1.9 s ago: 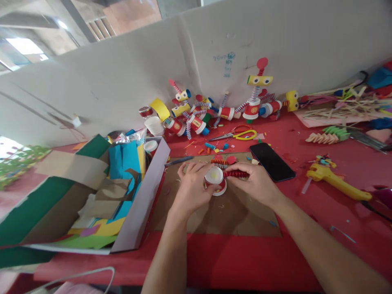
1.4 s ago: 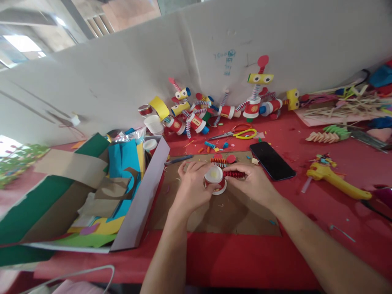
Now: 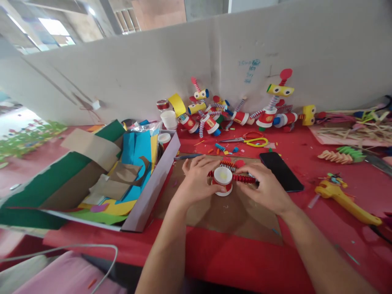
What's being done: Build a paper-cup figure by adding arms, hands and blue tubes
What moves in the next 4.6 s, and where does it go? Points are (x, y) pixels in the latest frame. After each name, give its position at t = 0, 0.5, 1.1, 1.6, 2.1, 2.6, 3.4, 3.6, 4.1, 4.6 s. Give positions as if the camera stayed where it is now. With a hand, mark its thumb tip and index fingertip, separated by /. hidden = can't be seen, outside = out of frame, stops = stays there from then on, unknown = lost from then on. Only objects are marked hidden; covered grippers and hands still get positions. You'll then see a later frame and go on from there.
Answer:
red and white paper cup with red spring arms: (223, 180) (223, 181) (223, 181) (223, 180) (222, 181) (232, 178) (238, 177) (237, 178) (222, 180) (222, 180)
left hand: (224, 190)/(223, 164) (222, 184)/(226, 172) (222, 183)/(226, 172) (224, 187)/(221, 160) (151, 146)/(166, 150) (244, 180)/(246, 166) (241, 176)/(249, 179) (242, 176)/(249, 179) (226, 164)/(226, 150) (182, 156)/(185, 155)
right hand: (238, 181)/(236, 176) (236, 179)/(232, 177) (236, 178)/(231, 175) (237, 178)/(233, 167) (290, 150)/(278, 153) (258, 177)/(250, 170) (254, 179)/(252, 175) (255, 179)/(255, 175) (255, 182)/(251, 172) (250, 177)/(247, 166)

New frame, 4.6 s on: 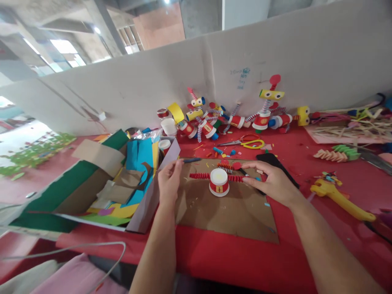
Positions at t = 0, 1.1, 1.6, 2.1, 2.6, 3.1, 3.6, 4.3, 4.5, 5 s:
left hand: (181, 161)/(183, 160) (220, 185)/(216, 172) (219, 186)/(213, 171) (220, 187)/(215, 171) (222, 186)/(217, 174) (222, 187)/(217, 174) (219, 182)/(213, 168) (170, 158)/(189, 162) (177, 157)/(193, 165) (203, 181)/(204, 173)
right hand: (244, 178)/(242, 168) (231, 179)/(227, 176) (231, 179)/(226, 176) (232, 181)/(230, 177) (231, 179)/(227, 177) (231, 180)/(227, 176) (231, 179)/(230, 166) (265, 154)/(253, 164) (260, 157)/(250, 169) (244, 178)/(245, 175)

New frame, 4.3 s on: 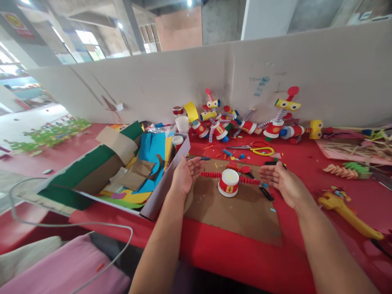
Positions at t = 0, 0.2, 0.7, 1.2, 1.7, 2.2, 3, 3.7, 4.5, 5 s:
left hand: (185, 152)/(201, 158) (192, 152)/(205, 162) (214, 177)/(214, 171) (214, 176)/(214, 171) (214, 177)/(213, 171) (218, 181)/(215, 160) (233, 183)/(231, 169) (232, 183)/(231, 170) (217, 175)/(221, 167) (220, 176)/(224, 173)
right hand: (277, 160)/(263, 169) (272, 162)/(260, 173) (255, 180)/(255, 178) (259, 177)/(257, 174) (259, 176)/(258, 174) (260, 171)/(257, 174) (245, 179)/(241, 175) (243, 178)/(238, 176) (244, 179)/(241, 171) (243, 179)/(241, 175)

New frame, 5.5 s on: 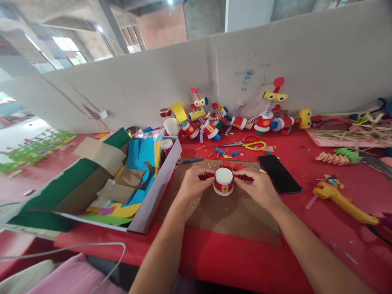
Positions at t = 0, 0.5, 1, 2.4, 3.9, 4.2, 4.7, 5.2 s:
long blue paper strip: (133, 154) (133, 154) (133, 154) (133, 154) (133, 154) (133, 154) (133, 153) (121, 142)
left hand: (213, 178)/(217, 174) (176, 155)/(181, 154) (183, 160)/(184, 162) (179, 161)/(178, 161) (134, 161)/(135, 167) (139, 180)/(136, 183) (146, 158)/(144, 161) unknown
right hand: (235, 178)/(232, 175) (277, 153)/(262, 157) (251, 166)/(248, 169) (303, 159)/(304, 159) (300, 161)/(290, 164) (294, 162)/(287, 164) (294, 161)/(285, 164) (290, 160)/(280, 165)

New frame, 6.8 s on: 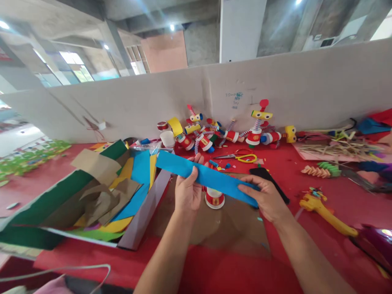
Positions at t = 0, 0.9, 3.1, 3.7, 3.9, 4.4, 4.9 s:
long blue paper strip: (207, 177) (203, 182) (170, 246) (191, 260) (194, 261) (195, 260) (190, 252)
left hand: (197, 164)/(192, 156) (216, 180)/(212, 180) (206, 212)/(196, 199) (217, 238)/(209, 222) (220, 242)/(212, 225) (224, 243)/(221, 232) (211, 233)/(209, 218)

